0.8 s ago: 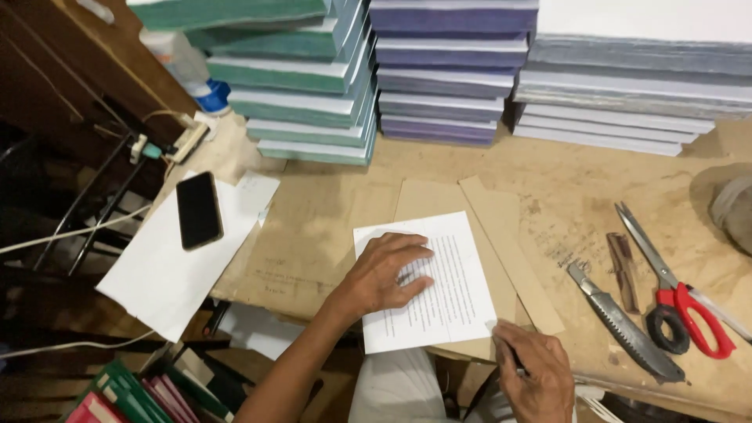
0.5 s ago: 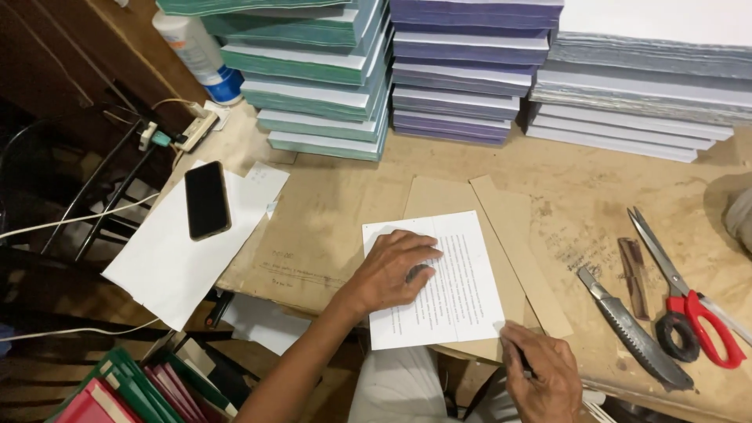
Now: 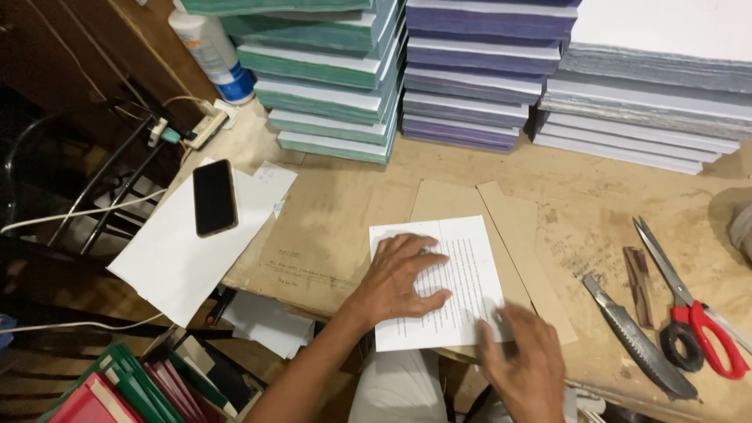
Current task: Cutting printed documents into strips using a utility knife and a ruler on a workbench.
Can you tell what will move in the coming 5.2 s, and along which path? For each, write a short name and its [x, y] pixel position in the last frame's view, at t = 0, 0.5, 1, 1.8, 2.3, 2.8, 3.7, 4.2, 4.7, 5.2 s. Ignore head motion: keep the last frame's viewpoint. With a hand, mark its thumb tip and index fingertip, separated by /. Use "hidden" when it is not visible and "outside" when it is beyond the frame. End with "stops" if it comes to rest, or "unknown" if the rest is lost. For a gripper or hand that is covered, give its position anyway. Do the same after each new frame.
printed paper strip: [476, 280] [473, 279] [472, 277] [485, 284] [603, 245] stops
long cardboard ruler strip: [525, 262] [525, 262] [525, 262] [525, 262] [524, 261] [544, 260] [444, 294] [442, 296] stops
left hand: [445, 297]/[446, 264] [444, 295]/[441, 261] [442, 299]/[438, 265] [444, 298]/[439, 265] [445, 298]/[439, 265] [445, 298]/[438, 265] [432, 289]/[435, 249] stops
right hand: [476, 334]/[495, 307] [459, 322]/[492, 291] [480, 310]/[511, 269] [480, 325]/[516, 265] [537, 329]/[568, 298] [573, 316]/[572, 309] [434, 381]/[468, 335] [429, 387]/[468, 340] [437, 386]/[466, 344] [437, 378]/[470, 337]

